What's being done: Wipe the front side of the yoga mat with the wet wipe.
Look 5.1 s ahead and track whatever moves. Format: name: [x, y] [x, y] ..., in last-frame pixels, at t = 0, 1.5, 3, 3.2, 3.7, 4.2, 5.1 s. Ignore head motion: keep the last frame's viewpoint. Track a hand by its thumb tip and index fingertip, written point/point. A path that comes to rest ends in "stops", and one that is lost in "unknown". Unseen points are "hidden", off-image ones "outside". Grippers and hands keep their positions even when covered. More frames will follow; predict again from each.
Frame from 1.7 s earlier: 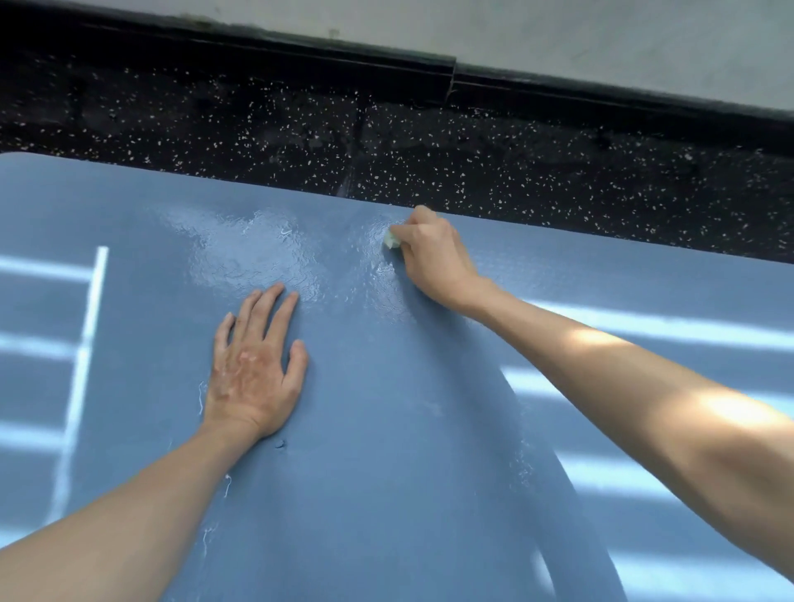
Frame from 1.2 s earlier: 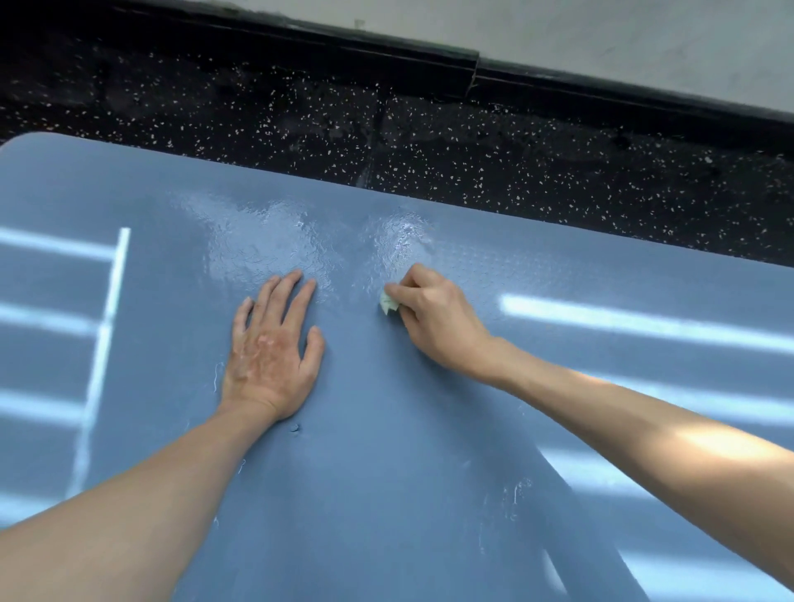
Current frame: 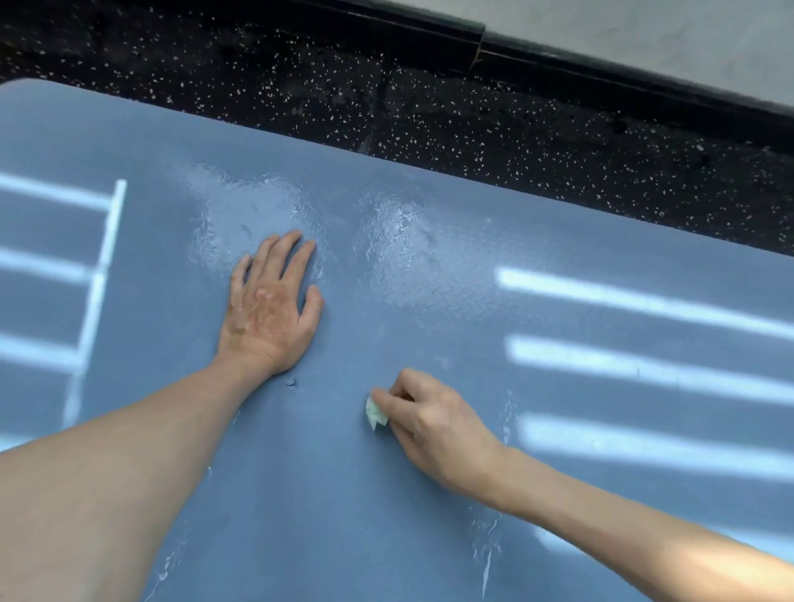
crumpled pale green wet wipe: [376, 413] [347, 573] outside outside outside [436, 541] [448, 429]
left hand: [311, 288]/[306, 245] [319, 504]/[305, 439] [329, 559]/[314, 474] [327, 560]/[312, 475] [328, 559]/[313, 480] [365, 463]/[354, 405] [405, 264]/[400, 225]
right hand: [399, 404]/[388, 407] [373, 575]/[368, 578] outside outside outside [459, 544]/[443, 532] [470, 431]/[450, 423]

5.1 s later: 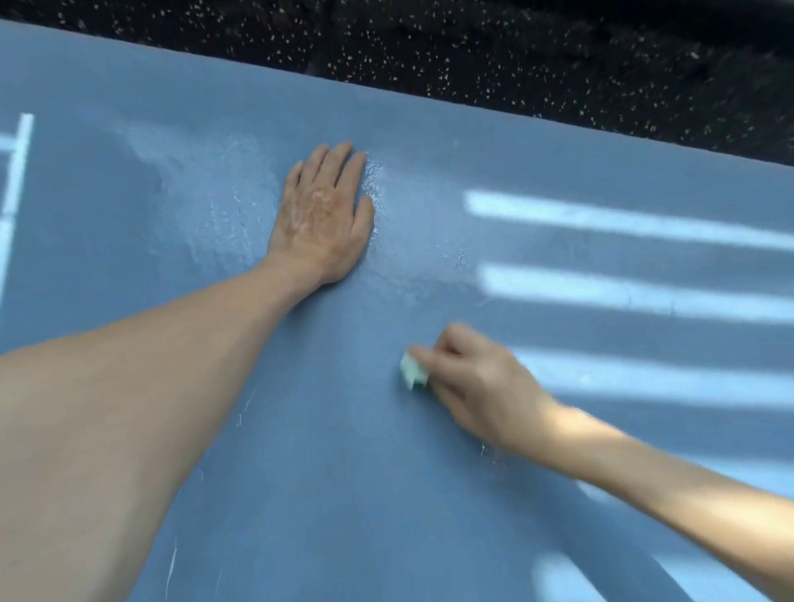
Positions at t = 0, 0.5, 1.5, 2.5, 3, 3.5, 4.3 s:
crumpled pale green wet wipe: [413, 370] [450, 207] [426, 124] [468, 132] [481, 133] [497, 141] [475, 245]
right hand: [436, 369]/[416, 364] [466, 208]/[460, 213] [434, 126]/[429, 136] [476, 128]/[465, 149] [490, 130]/[489, 148] [502, 142]/[494, 159] [485, 252]/[478, 250]

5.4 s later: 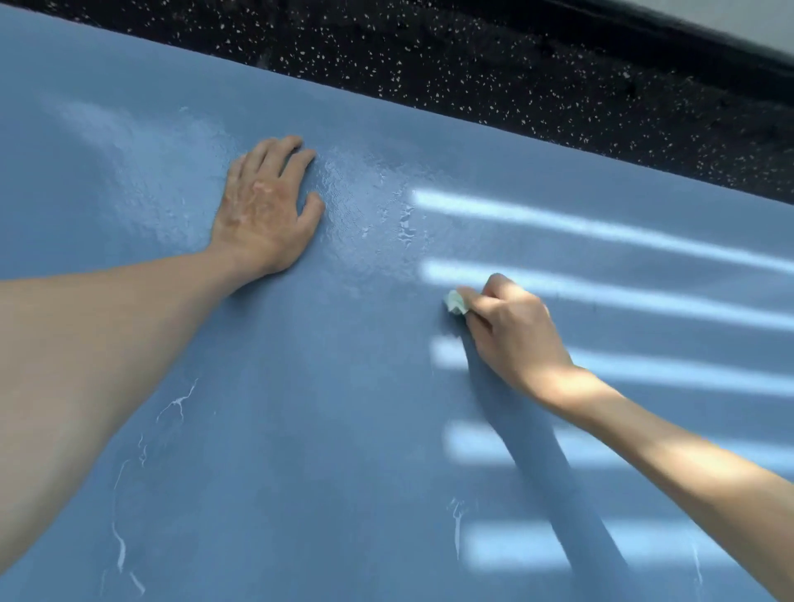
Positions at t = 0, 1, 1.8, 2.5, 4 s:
crumpled pale green wet wipe: [457, 303] [428, 539] outside [482, 537] [491, 288]
left hand: [313, 194]/[305, 157] [329, 478]/[328, 414] [330, 478]/[327, 410] [335, 467]/[325, 408] [421, 239]/[409, 199]
right hand: [461, 305]/[459, 309] [457, 550]/[452, 553] outside [500, 548]/[491, 541] [506, 288]/[493, 288]

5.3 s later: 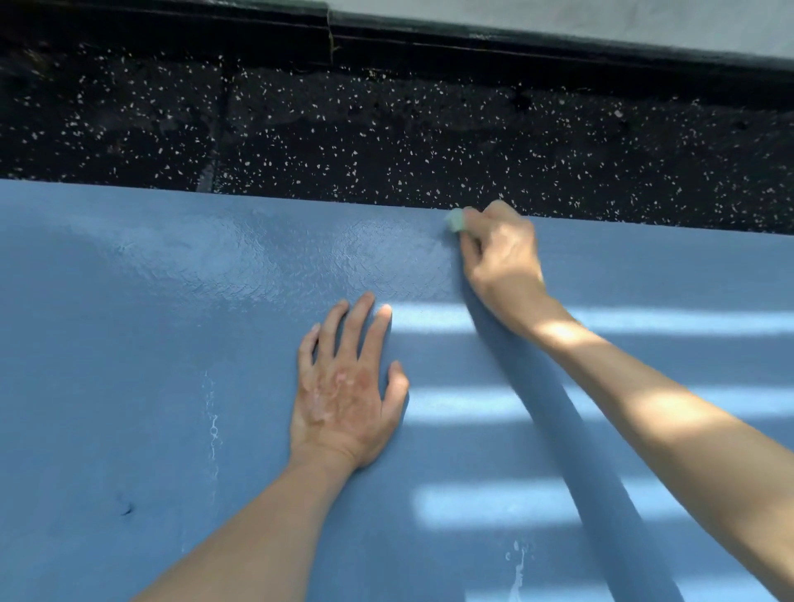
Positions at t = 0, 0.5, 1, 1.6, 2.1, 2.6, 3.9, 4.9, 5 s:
crumpled pale green wet wipe: [457, 221] [478, 204] [491, 247] [505, 305] [521, 261] [526, 408] outside outside outside
left hand: [389, 366]/[375, 314] [391, 363]/[376, 314] [390, 364]/[375, 314] [390, 361]/[375, 312] [392, 362]/[376, 310] [393, 362]/[375, 309] [390, 364]/[377, 313] [383, 484]/[374, 421] [387, 512]/[375, 449]
right hand: [465, 235]/[454, 242] [492, 207]/[477, 209] [508, 256]/[494, 260] [519, 311]/[504, 316] [538, 268]/[528, 274] [541, 406]/[520, 402] outside outside outside

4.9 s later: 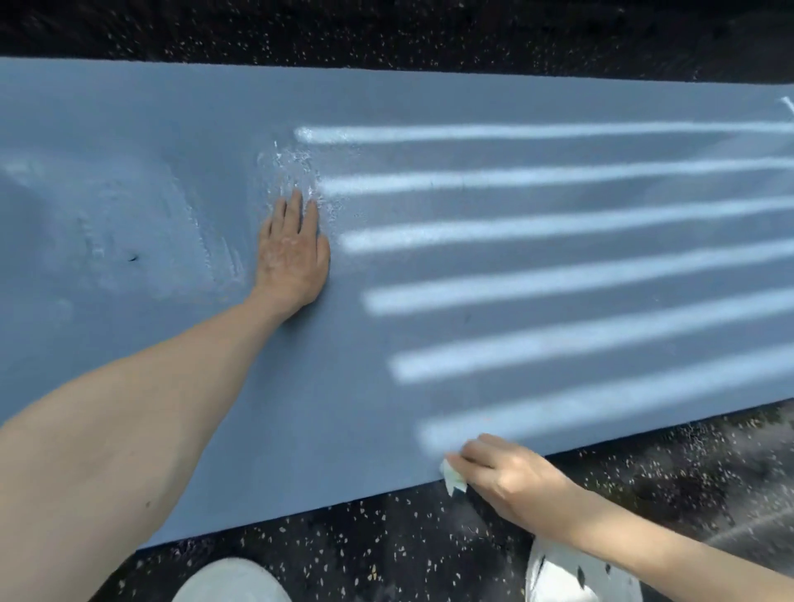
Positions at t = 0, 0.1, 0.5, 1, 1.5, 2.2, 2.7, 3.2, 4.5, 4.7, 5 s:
crumpled pale green wet wipe: [453, 477] [450, 442] [454, 429] [471, 434] [461, 360] [450, 286] [432, 176] [421, 151] [428, 76] [438, 86] [441, 86]
left hand: [318, 235]/[306, 200] [323, 252]/[309, 216] [324, 257]/[309, 223] [326, 257]/[311, 223] [378, 220]/[365, 199] [384, 172]/[372, 150] [390, 171]/[381, 155] [399, 177]/[381, 157] stops
right hand: [467, 474]/[456, 471] [467, 436]/[456, 439] [472, 440]/[463, 433] [485, 430]/[479, 430] [474, 361]/[454, 347] [464, 286]/[448, 278] [447, 177]/[433, 172] [433, 152]/[424, 154] [440, 74]/[432, 82] [454, 88]/[443, 91] [456, 82]/[449, 91]

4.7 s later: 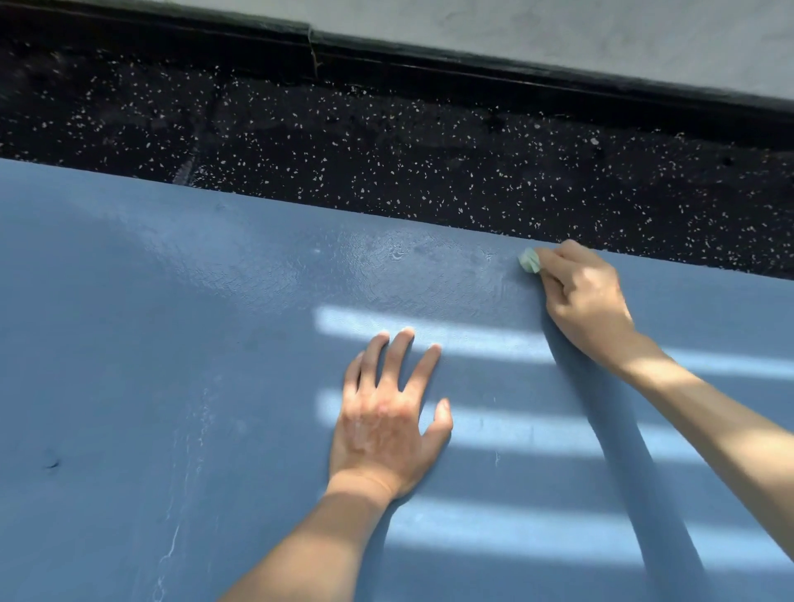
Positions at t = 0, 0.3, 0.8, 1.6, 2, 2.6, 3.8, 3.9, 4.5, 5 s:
crumpled pale green wet wipe: [530, 261] [534, 261] [533, 284] [535, 321] [537, 349] [529, 461] [523, 542] outside outside outside
left hand: [434, 401]/[425, 350] [433, 401]/[422, 349] [431, 396]/[419, 347] [437, 397]/[424, 348] [440, 397]/[426, 344] [437, 395]/[426, 346] [439, 397]/[428, 346] [439, 397]/[427, 347] [435, 398]/[421, 345] outside
right hand: [552, 270]/[535, 270] [557, 264]/[544, 270] [553, 291]/[536, 292] [552, 327]/[539, 330] [563, 362]/[541, 363] [562, 484]/[540, 478] [557, 560]/[535, 549] outside outside outside

